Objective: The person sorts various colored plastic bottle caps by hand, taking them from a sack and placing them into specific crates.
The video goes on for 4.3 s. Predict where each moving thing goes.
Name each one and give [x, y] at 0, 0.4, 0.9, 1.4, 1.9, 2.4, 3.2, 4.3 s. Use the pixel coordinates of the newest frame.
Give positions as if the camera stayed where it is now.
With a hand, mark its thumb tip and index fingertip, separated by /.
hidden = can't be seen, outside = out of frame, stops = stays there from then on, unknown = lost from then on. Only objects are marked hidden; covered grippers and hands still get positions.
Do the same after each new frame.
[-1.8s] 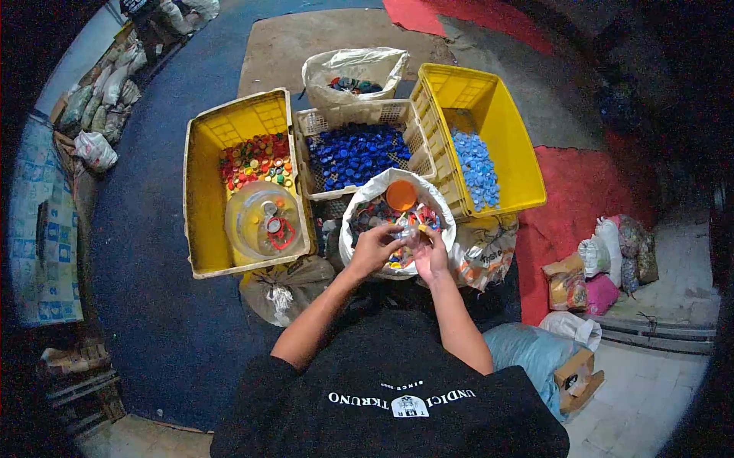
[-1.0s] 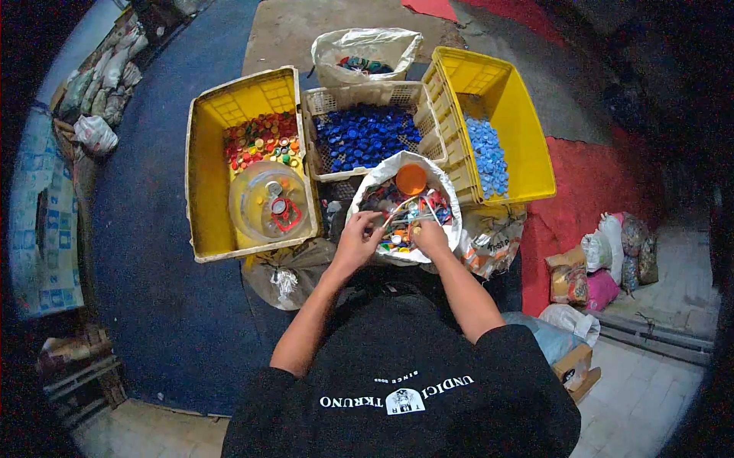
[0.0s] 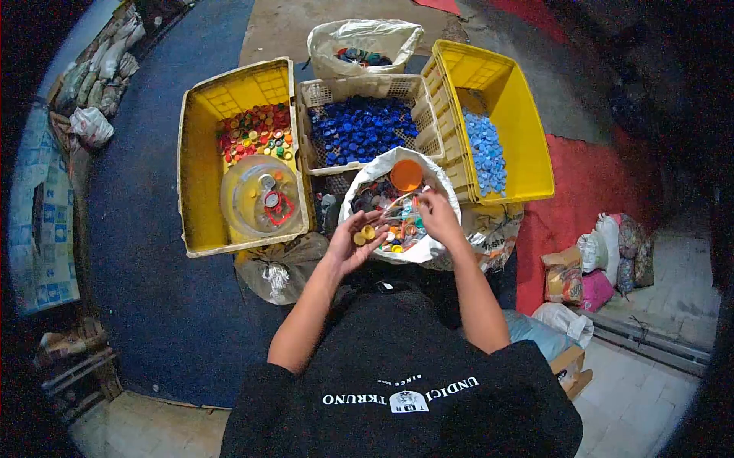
handful of gold bottle caps: [364, 235] [330, 249] [333, 247] [337, 239] hidden hidden [381, 229] [301, 246]
left hand: [361, 212]/[378, 215] [319, 229]/[337, 226] [323, 227]/[341, 225] [330, 217]/[348, 218] [358, 211]/[369, 212] [404, 214]/[404, 223] [378, 223]/[388, 229] [276, 224]/[309, 221]
right hand: [421, 207]/[419, 198] [411, 218]/[413, 207] [403, 215]/[410, 208] [413, 211]/[416, 211] [404, 206]/[407, 204] [407, 232]/[417, 220] [394, 241]/[394, 235] [334, 225]/[327, 227]

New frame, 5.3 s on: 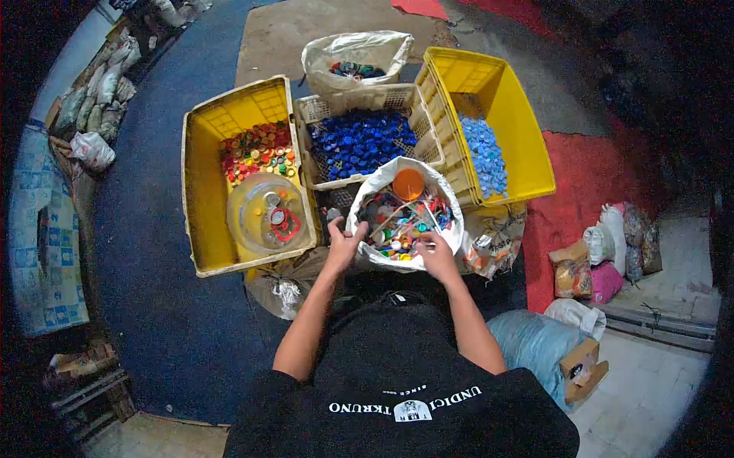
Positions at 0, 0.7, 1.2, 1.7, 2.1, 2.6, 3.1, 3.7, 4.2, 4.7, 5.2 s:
orange plastic lid: [408, 184] [408, 184] [408, 184] [408, 184] [408, 184] [408, 184] [408, 184] [408, 184] [406, 183] [389, 248] [385, 231]
light blue bottle cap: hidden hidden hidden hidden hidden [382, 235] [376, 240] [406, 242] [360, 248] [353, 256] [363, 248]
left hand: [366, 226]/[341, 217] [365, 241]/[350, 230] [394, 214]/[395, 207] [392, 203]/[389, 202] [401, 236]/[389, 235] [390, 241]/[376, 238] [384, 246]/[373, 223] [408, 247]/[405, 238] [367, 253]/[364, 245] [357, 259]/[354, 254] unknown
right hand: [418, 247]/[423, 236] [383, 223]/[386, 212] [391, 258]/[392, 249] [413, 222]/[410, 216] [390, 205]/[390, 204] [388, 204]/[389, 206] [391, 214]/[392, 211] [410, 256]/[413, 237] [412, 187]/[422, 177] [400, 234]/[402, 231] [416, 199]/[421, 195]

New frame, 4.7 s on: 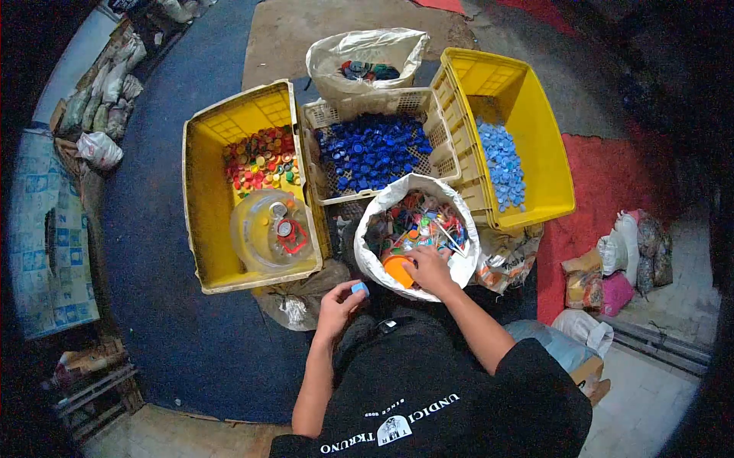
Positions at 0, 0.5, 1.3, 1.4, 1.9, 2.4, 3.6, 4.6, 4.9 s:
orange plastic lid: [398, 270] [406, 289] stops
light blue bottle cap: [359, 289] [369, 282] [388, 271] [393, 273] [383, 291] [361, 291] hidden hidden hidden
light blue bottle cap: hidden hidden [427, 237] [408, 263] [392, 292] [370, 290] hidden hidden hidden
right hand: [410, 261]/[413, 256] [428, 218]/[434, 213] [432, 238]/[432, 227] [416, 264]/[412, 255] [396, 292]/[397, 284] [373, 299]/[372, 289] [418, 259]/[420, 249] [394, 303]/[398, 291] [412, 252]/[413, 234]

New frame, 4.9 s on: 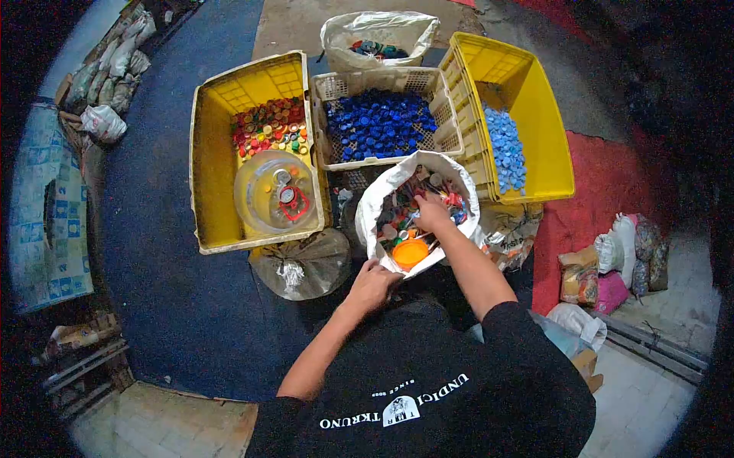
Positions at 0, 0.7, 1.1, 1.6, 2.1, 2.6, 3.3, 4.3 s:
light blue bottle cap: hidden hidden [413, 206] [414, 223] [401, 233] [389, 223] [388, 219] [382, 215]
left hand: [391, 287]/[402, 275] [390, 278]/[398, 270] [394, 279]/[398, 271] [412, 231]/[408, 211] [401, 245]/[400, 226] [393, 234]/[388, 215] [393, 229]/[386, 212] [380, 218]/[387, 211]
right hand: [414, 219]/[415, 203] [418, 214]/[419, 202] [420, 215]/[419, 204] [418, 237]/[415, 214] [406, 240]/[405, 224] [411, 239]/[413, 227] [440, 227]/[448, 218] [393, 224]/[395, 206]

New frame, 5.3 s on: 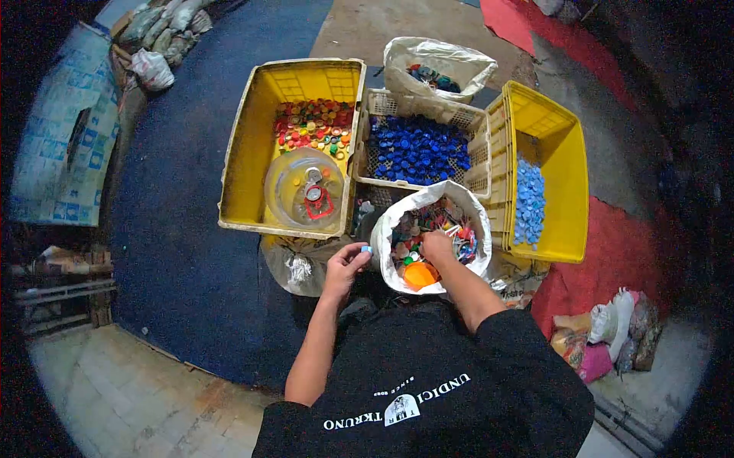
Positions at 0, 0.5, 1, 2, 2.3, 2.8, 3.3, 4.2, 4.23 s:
light blue bottle cap: [366, 250] [420, 257] [510, 254] hidden hidden hidden hidden hidden hidden
left hand: [367, 254]/[367, 247] [424, 260]/[418, 251] [509, 259]/[494, 241] [448, 307]/[458, 290] [452, 311]/[457, 295] [388, 263]/[368, 252] [397, 263]/[381, 242] [432, 250]/[430, 234] [432, 246]/[432, 234]
right hand: [427, 244]/[429, 241] [444, 233]/[444, 237] [518, 252]/[513, 247] [473, 235]/[468, 229] [443, 228]/[456, 222] [403, 281]/[401, 263] [463, 227]/[464, 224] [460, 233]/[466, 224] [459, 234]/[464, 225]

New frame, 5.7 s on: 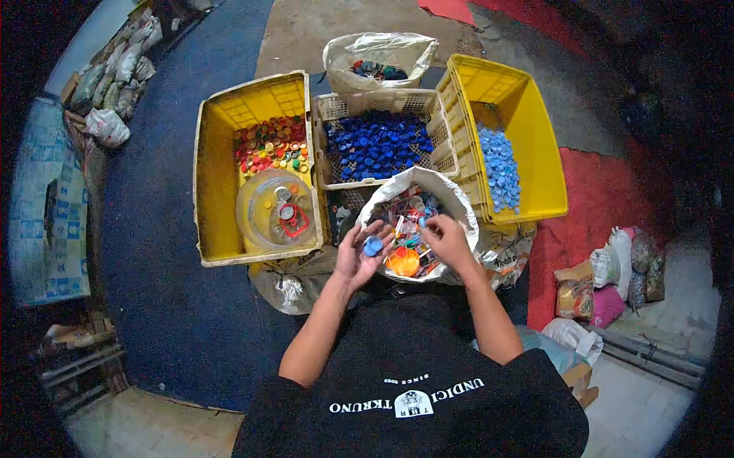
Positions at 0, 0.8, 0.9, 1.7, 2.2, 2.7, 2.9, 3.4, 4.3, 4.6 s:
bunch of blue bottle caps: hidden hidden hidden hidden [435, 213] [434, 225] [428, 221] [422, 231] [387, 232] [406, 229]
left hand: [358, 224]/[381, 222] [475, 138]/[478, 148] [451, 163]/[445, 168] [393, 291]/[387, 281] [421, 265]/[417, 256] [425, 233]/[418, 220] [417, 228]/[413, 222] [398, 222]/[409, 220] [383, 217]/[389, 209] [392, 214]/[405, 210]
right hand: [427, 231]/[429, 225] [530, 221]/[543, 205] [518, 227]/[526, 213] [425, 213]/[426, 211] [435, 224]/[433, 206] [436, 243]/[432, 220] [434, 237]/[431, 217] [432, 235]/[432, 215] [425, 217]/[432, 201] [414, 235]/[407, 216]

